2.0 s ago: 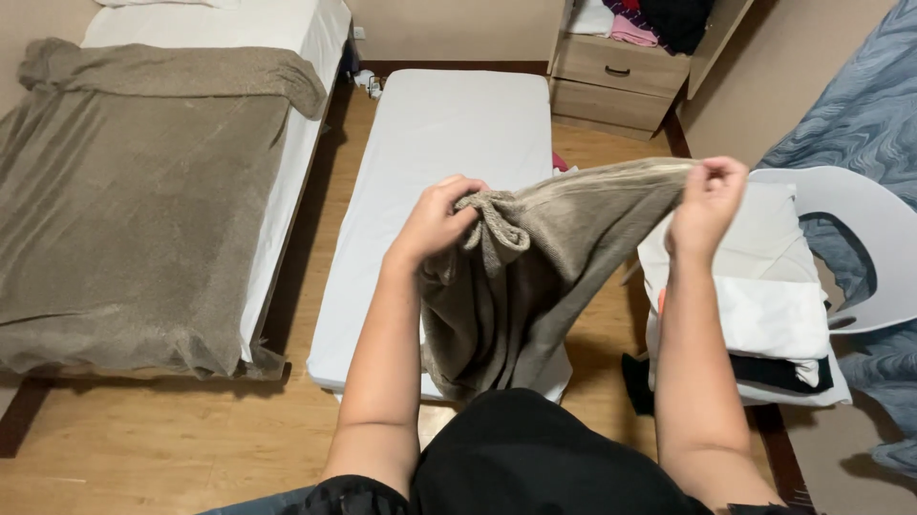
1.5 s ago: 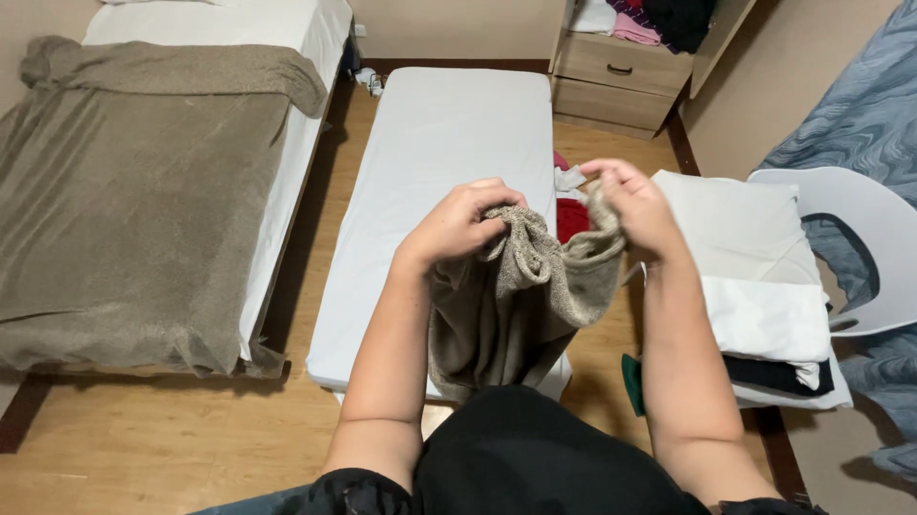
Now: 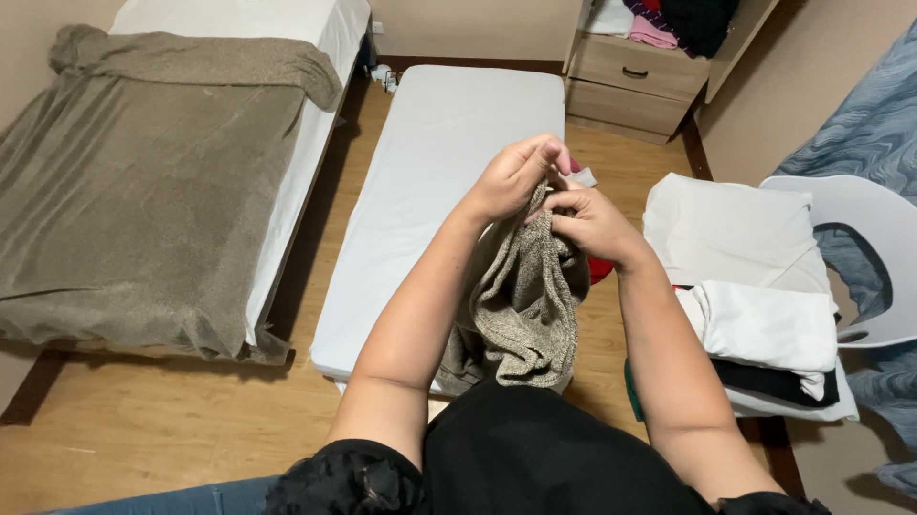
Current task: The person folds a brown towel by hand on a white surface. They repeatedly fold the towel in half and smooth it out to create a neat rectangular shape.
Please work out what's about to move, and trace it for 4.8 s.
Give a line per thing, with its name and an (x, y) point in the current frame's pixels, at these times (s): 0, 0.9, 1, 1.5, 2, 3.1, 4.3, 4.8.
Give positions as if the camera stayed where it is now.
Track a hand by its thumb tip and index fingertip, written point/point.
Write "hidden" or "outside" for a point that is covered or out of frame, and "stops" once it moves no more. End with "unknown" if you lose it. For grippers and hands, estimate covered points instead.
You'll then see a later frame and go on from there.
brown towel: (524, 293) (524, 283) (523, 286) (521, 280) (514, 266) (569, 240) (548, 271) (558, 279)
left hand: (558, 141)/(572, 167) (558, 174)/(549, 182) (565, 179)/(551, 185) (545, 182)/(546, 184) (515, 178)/(506, 144) (464, 236)/(461, 226) (464, 147)/(479, 135) (458, 194)/(457, 201)
right hand: (539, 221)/(532, 220) (555, 197)/(555, 188) (552, 196)/(556, 189) (547, 174)/(548, 171) (558, 118)/(556, 132) (823, 79)/(790, 90) (719, 152)/(700, 134) (782, 145)/(803, 132)

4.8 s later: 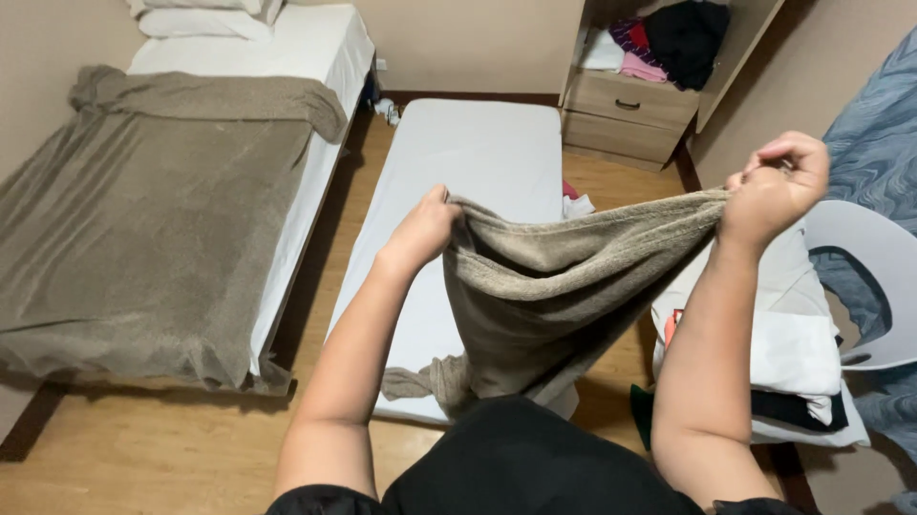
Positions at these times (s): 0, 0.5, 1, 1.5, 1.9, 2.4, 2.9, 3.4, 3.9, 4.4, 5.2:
brown towel: (547, 300) (572, 300) (535, 299) (528, 314) (524, 304) (520, 301) (520, 289) (514, 308) (510, 299) (513, 319) (565, 309)
left hand: (450, 219)/(450, 226) (459, 271)/(437, 252) (508, 200)/(506, 185) (512, 183)/(510, 171) (507, 186)/(519, 136) (527, 204)/(510, 190) (508, 173)/(499, 184) (522, 189)/(511, 168) (506, 145)/(503, 146) (542, 224)/(525, 178) (608, 202)/(596, 193)
right hand: (752, 171)/(768, 159) (799, 172)/(816, 162) (556, 204)/(561, 158) (513, 226)/(517, 200) (527, 207)/(523, 189) (526, 182)/(526, 174) (539, 146)/(549, 137) (518, 190)/(504, 180) (516, 258)/(525, 238) (539, 240)/(533, 221) (603, 311)/(596, 286)

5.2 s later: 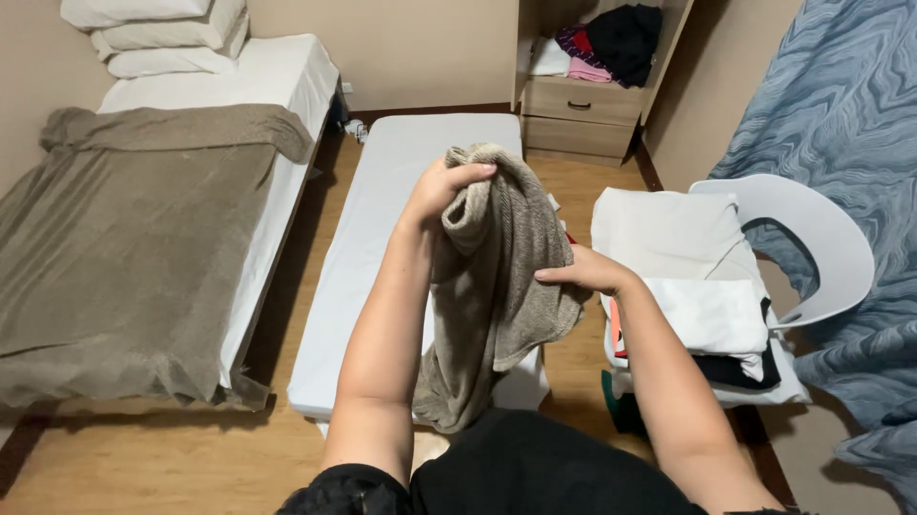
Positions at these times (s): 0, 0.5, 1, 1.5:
brown towel: (494, 279) (547, 255) (558, 251) (557, 261)
left hand: (512, 171)/(507, 167) (542, 125)/(547, 128) (558, 127)/(561, 133) (565, 121)/(566, 147)
right hand: (534, 280)/(531, 260) (620, 261)/(570, 258) (543, 286)/(546, 288) (556, 277)/(553, 289)

